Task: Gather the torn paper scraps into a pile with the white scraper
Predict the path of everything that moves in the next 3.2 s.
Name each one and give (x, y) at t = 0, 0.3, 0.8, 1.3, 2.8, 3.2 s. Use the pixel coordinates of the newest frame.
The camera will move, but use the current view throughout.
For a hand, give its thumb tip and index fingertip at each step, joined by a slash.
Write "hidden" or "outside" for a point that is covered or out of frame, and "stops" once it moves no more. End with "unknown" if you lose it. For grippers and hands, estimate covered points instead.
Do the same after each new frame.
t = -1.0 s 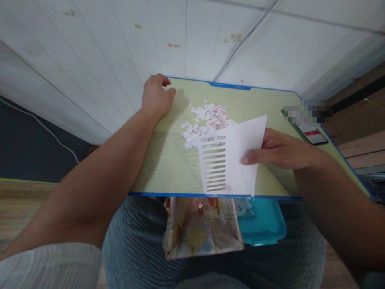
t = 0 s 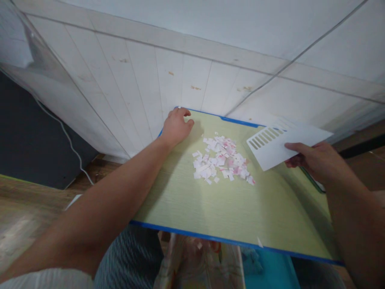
white slotted plastic scraper: (283, 144) (257, 147) (233, 150) (236, 168) (273, 172) (274, 178)
pile of torn paper scraps: (221, 160) (218, 161) (207, 168) (211, 155) (212, 162) (214, 158)
right hand: (279, 144)/(286, 148) (257, 150)/(261, 155) (234, 155)/(243, 167) (229, 179)/(233, 186) (258, 182)/(261, 203) (259, 189)/(259, 211)

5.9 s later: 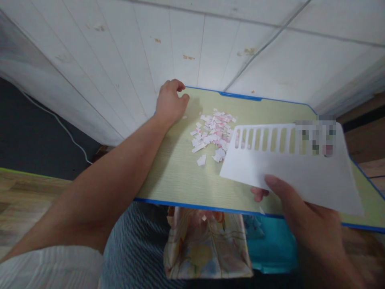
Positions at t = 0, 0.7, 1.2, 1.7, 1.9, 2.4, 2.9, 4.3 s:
white slotted plastic scraper: (288, 162) (275, 161) (270, 176) (298, 156) (284, 152) (284, 157) (285, 168) hidden
left hand: (183, 98)/(185, 92) (183, 98)/(185, 92) (184, 98)/(184, 93) (183, 99)/(185, 91) (184, 99)/(185, 91) (183, 99)/(185, 91) (183, 99)/(185, 91) (188, 99)/(190, 98)
right hand: (266, 178)/(266, 202) (258, 176)/(262, 200) (253, 189)/(263, 217) (274, 166)/(274, 185) (264, 166)/(264, 187) (264, 167)/(265, 188) (265, 180)/(268, 202) unknown

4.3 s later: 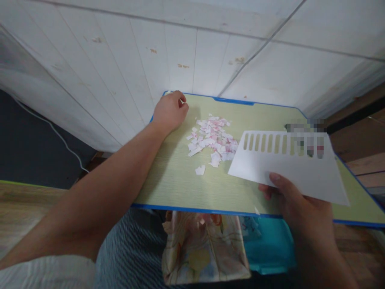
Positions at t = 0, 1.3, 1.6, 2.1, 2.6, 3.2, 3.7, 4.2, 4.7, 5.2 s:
white slotted plastic scraper: hidden (300, 151) (293, 154) (298, 168) (287, 172) (277, 177) (274, 181) (262, 179) (304, 146) (286, 142)
left hand: (183, 105)/(185, 104) (176, 108)/(176, 105) (176, 112)/(175, 109) (174, 111)/(174, 107) (167, 141)/(165, 135) (168, 147)/(166, 141) (167, 147)/(166, 141) (165, 148)/(161, 139) (165, 152)/(163, 141) (168, 150)/(164, 139)

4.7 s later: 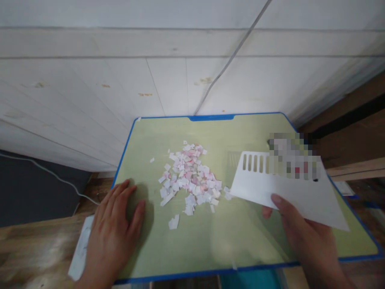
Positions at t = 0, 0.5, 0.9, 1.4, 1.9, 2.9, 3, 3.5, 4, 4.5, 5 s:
white slotted plastic scraper: (284, 183) (264, 181) (257, 148) (205, 179) (247, 179) (229, 196) (225, 195) (228, 202) (261, 207) (273, 224) (279, 222)
pile of torn paper scraps: (189, 178) (189, 178) (189, 178) (171, 190) (178, 188) (178, 190) (178, 188) (179, 179) (183, 187) stops
left hand: (140, 205)/(137, 189) (142, 202)/(138, 187) (143, 201)/(140, 187) (143, 203)/(141, 191) (140, 205)/(142, 192) (153, 209)/(155, 201) (161, 209)/(161, 198) (182, 203)/(189, 193) (177, 222)/(178, 214) (140, 195)/(141, 183) (141, 190)/(142, 179)
right hand: (271, 197)/(271, 220) (247, 195)/(250, 210) (247, 160)/(254, 164) (201, 195)/(211, 201) (233, 196)/(242, 206) (217, 207)/(222, 202) (214, 207)/(219, 201) (220, 215)/(223, 210) (248, 224)/(250, 223) (254, 243)/(255, 236) (265, 236)/(263, 233)

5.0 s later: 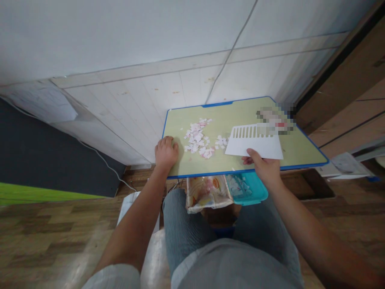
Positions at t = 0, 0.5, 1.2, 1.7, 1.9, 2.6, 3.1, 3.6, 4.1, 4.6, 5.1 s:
white slotted plastic scraper: (254, 141) (253, 140) (247, 146) (246, 146) (267, 151) (248, 138) (238, 138) (236, 143) (232, 135) (237, 143) (232, 148)
left hand: (174, 144)/(174, 140) (178, 153)/(176, 146) (181, 154)/(176, 143) stops
right hand: (246, 148)/(248, 154) (243, 147)/(246, 150) (238, 154)/(242, 155) (243, 154)/(245, 152) (258, 156)/(261, 155) (238, 142)/(238, 144) (230, 147)/(231, 148) (229, 151)/(230, 152) (225, 143)/(225, 144) (229, 153)/(232, 152) (227, 156)/(230, 152)

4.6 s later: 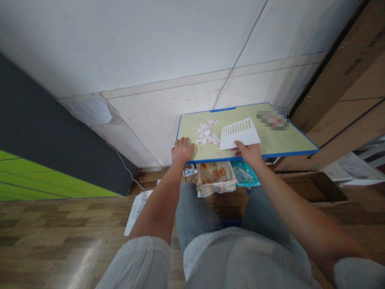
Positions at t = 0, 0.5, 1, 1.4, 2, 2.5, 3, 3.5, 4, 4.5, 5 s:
white slotted plastic scraper: (239, 134) (234, 138) (243, 139) (231, 137) (234, 139) (232, 141) (235, 139) (216, 135) (229, 139) (231, 139) (240, 122)
left hand: (192, 144)/(188, 138) (192, 144)/(188, 138) (192, 144)/(188, 139) (192, 144)/(189, 139) (190, 146)/(187, 141) (187, 145)/(185, 141) (186, 126)/(184, 124) (186, 126)/(187, 126) stops
right hand: (232, 141)/(235, 142) (231, 144)/(233, 143) (237, 146)/(240, 148) (227, 144)/(230, 145) (229, 144)/(231, 151) (230, 143)/(232, 153) (232, 142)/(233, 154) (212, 139)/(215, 152) (224, 145)/(229, 158) (226, 145)/(233, 158) (230, 128)/(234, 135)

